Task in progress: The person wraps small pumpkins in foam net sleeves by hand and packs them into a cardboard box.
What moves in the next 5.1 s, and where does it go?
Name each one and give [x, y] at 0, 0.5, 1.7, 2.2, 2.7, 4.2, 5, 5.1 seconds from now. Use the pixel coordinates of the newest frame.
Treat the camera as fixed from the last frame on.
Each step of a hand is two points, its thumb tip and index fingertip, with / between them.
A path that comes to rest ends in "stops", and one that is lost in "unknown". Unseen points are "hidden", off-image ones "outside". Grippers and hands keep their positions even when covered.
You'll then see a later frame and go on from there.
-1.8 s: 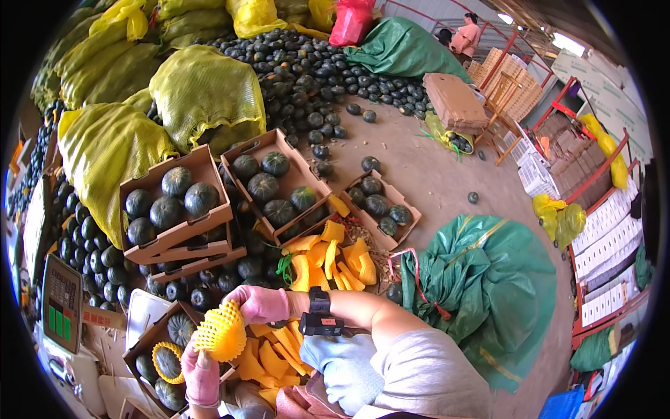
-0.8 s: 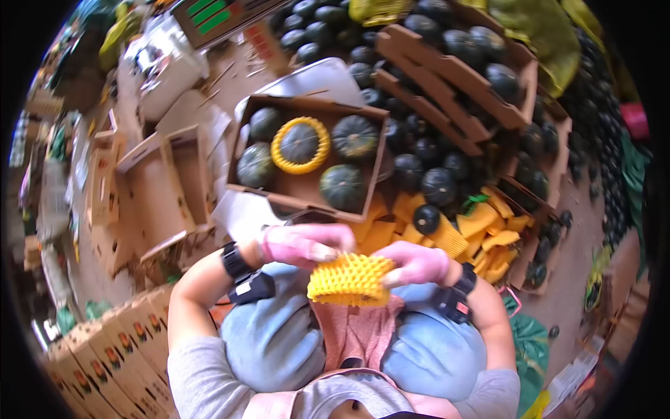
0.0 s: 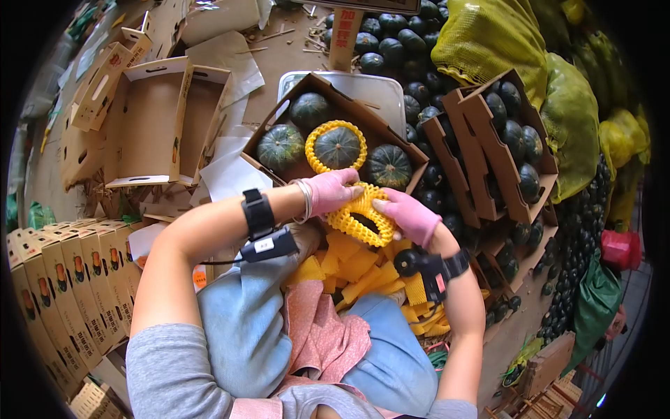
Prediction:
small dark green pumpkin: [362, 221] [362, 221] [343, 160] [368, 205] [369, 204] hidden hidden hidden
small dark green ribbed pumpkin: [388, 168] [388, 168] [388, 168] [388, 168] [388, 168] [386, 212] hidden hidden
yellow foam net sleeve: [361, 214] [361, 140] [353, 161] [379, 209] [383, 209] hidden hidden hidden
yellow foam net sleeve: hidden hidden hidden hidden hidden [438, 280] [441, 223] [446, 219]
left hand: [363, 190]/[358, 187] [338, 125]/[337, 119] [315, 147]/[329, 128] [342, 225]/[366, 161] [342, 221]/[365, 158] [373, 237]/[407, 214] [429, 229]/[421, 217] [420, 225]/[423, 222]
right hand: [373, 202]/[365, 201] [375, 127]/[375, 126] [371, 148]/[374, 144] [393, 226]/[394, 204] [390, 227]/[395, 204] [440, 283]/[445, 283] [437, 235]/[461, 226] [439, 237]/[464, 229]

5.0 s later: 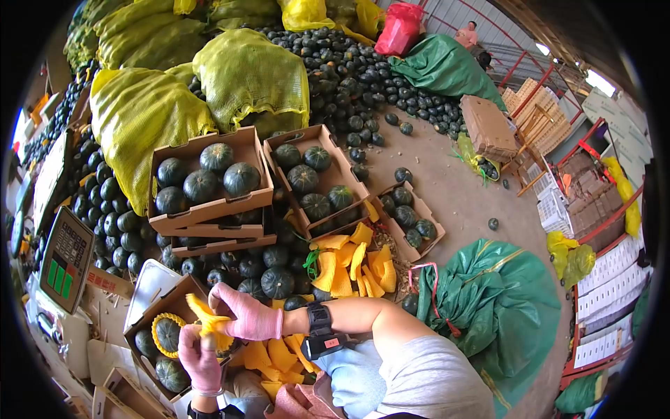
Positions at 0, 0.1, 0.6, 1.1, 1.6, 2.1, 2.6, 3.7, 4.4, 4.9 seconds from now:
small dark green ribbed pumpkin: hidden hidden hidden hidden [211, 332] [211, 332] [186, 332] [189, 334] [189, 334] [162, 360]
yellow foam net sleeve: [209, 321] [208, 315] [224, 337] [223, 344] [240, 388] [223, 348] [211, 357] [222, 355] [204, 347] [205, 341]
left hand: [209, 333]/[204, 332] [210, 335]/[205, 334] [209, 358]/[212, 330] [235, 363]/[215, 351] [216, 384]/[235, 379] [199, 342]/[193, 336] [187, 360]/[187, 356] [196, 351]/[195, 342] [181, 348]/[182, 343] [181, 343]/[178, 339]
right hand: [217, 327]/[214, 305] [220, 325]/[216, 304] [242, 332]/[223, 328] [223, 334]/[216, 328] [245, 359]/[235, 364] [225, 337]/[223, 333] [216, 351]/[210, 342] [222, 343]/[220, 341] [198, 330]/[197, 323] [193, 316]/[193, 306]

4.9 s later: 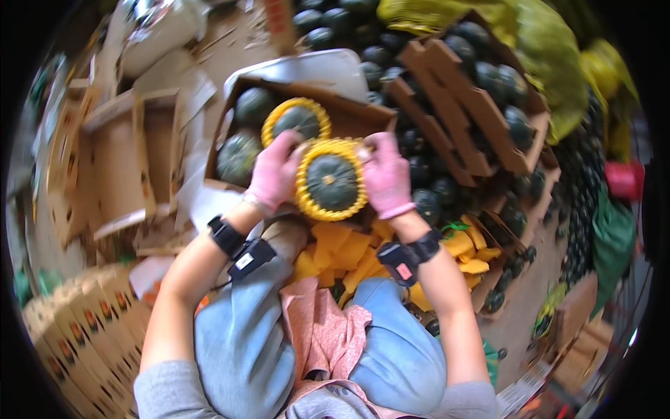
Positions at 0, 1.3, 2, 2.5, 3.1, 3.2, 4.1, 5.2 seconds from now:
green pumpkin in yellow foam net: [296, 124] [296, 124] [296, 124] [305, 132] [295, 149] [295, 147] [288, 149] [287, 150]
small dark green ribbed pumpkin: [332, 181] [314, 182] [352, 133] [333, 130] [336, 138] [337, 140] [346, 149] [350, 143]
yellow foam net sleeve: [332, 180] [336, 178] [367, 123] [348, 119] [346, 129] [345, 132] [347, 143] [347, 138]
left hand: [302, 151]/[303, 144] [309, 189]/[317, 146] [328, 141]/[341, 108] [314, 146]/[321, 104] [319, 118]/[323, 102] [318, 119]/[325, 100] [310, 131]/[345, 110] [315, 130]/[331, 108]
right hand: [357, 150]/[369, 143] [360, 188]/[371, 147] [342, 146]/[383, 98] [334, 144]/[362, 99] [333, 159]/[356, 111] [332, 163]/[356, 114] [338, 149]/[374, 111] [325, 160]/[357, 116]

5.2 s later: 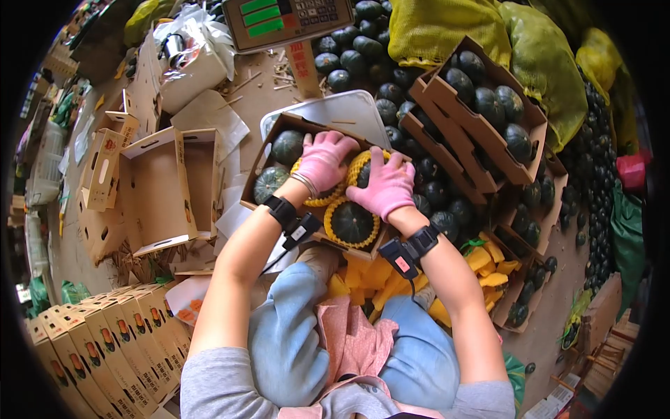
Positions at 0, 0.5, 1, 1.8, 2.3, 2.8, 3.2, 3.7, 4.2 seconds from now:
small dark green pumpkin: [289, 146] [289, 146] [291, 145] [324, 145] [405, 179] stops
yellow foam net sleeve: hidden hidden hidden [466, 264] [471, 207] [454, 229] [446, 228] [449, 241] [446, 231]
left hand: [342, 165]/[354, 145] [342, 165]/[342, 150] [278, 156]/[295, 132] [324, 167]/[346, 139] [465, 215]/[456, 193] [431, 208]/[441, 208] [427, 220]/[433, 202] [427, 243]/[435, 220] [425, 240]/[423, 226]
right hand: [352, 190]/[377, 150] [351, 189]/[375, 156] [429, 199]/[433, 177] [460, 268]/[463, 265] [458, 215]/[465, 213] [459, 233]/[461, 222] [447, 235]/[447, 218] [452, 251]/[458, 239] [446, 221]/[457, 200]

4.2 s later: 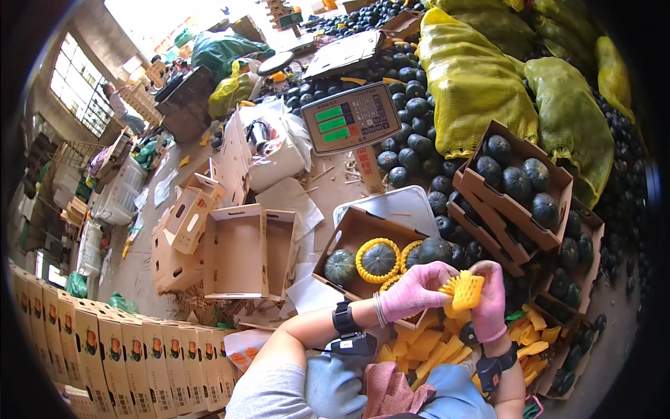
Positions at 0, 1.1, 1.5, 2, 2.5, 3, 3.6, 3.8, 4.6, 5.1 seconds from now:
small dark green pumpkin: [434, 253] [434, 253] [434, 253] [415, 267] [412, 266] [366, 220] [358, 238] stops
mottled green pumpkin: [340, 266] [340, 266] [340, 266] [340, 266] [340, 266] [340, 266] [351, 278] [355, 283] [435, 270] [433, 267]
yellow foam net sleeve: [463, 291] [434, 292] [429, 256] [416, 266] [412, 270] [361, 219] [358, 238] stops
left hand: [450, 301]/[448, 291] [420, 290]/[422, 294] [423, 237]/[423, 239] [414, 248]/[410, 232] [417, 278]/[410, 247] [339, 238]/[329, 221] [336, 256]/[322, 238] [355, 296]/[358, 264] [442, 302]/[449, 292] [446, 327]/[451, 317]
right hand: [467, 286]/[477, 269] [460, 276]/[451, 277] [448, 245]/[446, 250] [438, 244]/[447, 237] [431, 266]/[429, 257] [356, 236]/[377, 198] [343, 252]/[351, 229] [396, 262]/[397, 235] [537, 316]/[539, 318] [533, 322]/[532, 325]

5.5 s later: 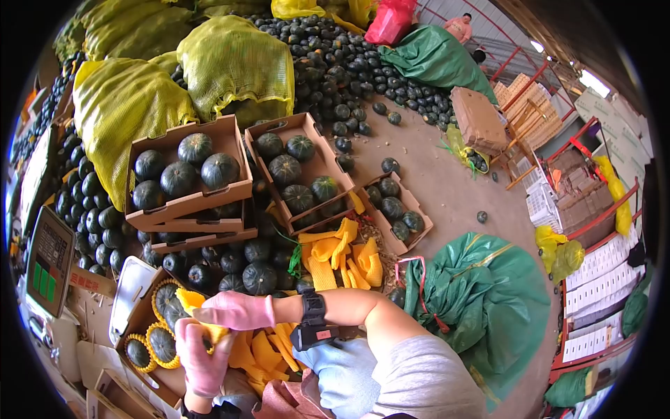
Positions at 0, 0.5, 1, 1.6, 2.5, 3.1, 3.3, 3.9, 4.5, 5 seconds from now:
mottled green pumpkin: [180, 311] [180, 311] [180, 311] [180, 311] [180, 311] [183, 337] [183, 341] [187, 335] [172, 353] [156, 388]
yellow foam net sleeve: [201, 312] [184, 312] [202, 331] [226, 374] [183, 329] [185, 337] [184, 340] [188, 337] [174, 354] [159, 390]
left hand: [233, 336]/[208, 329] [184, 333]/[180, 316] [200, 348]/[193, 324] [206, 375]/[215, 373] [164, 331]/[164, 328] [186, 343]/[167, 323] [190, 349]/[167, 326] [194, 354]/[166, 324] [195, 377]/[143, 340] [161, 404]/[135, 370]
right hand: [197, 321]/[210, 326] [200, 317]/[186, 301] [203, 327]/[195, 323] [236, 362]/[224, 365] [180, 309]/[183, 304] [192, 319]/[184, 314] [197, 334]/[179, 323] [200, 317]/[183, 308] [196, 331]/[180, 312] [182, 388]/[171, 374]

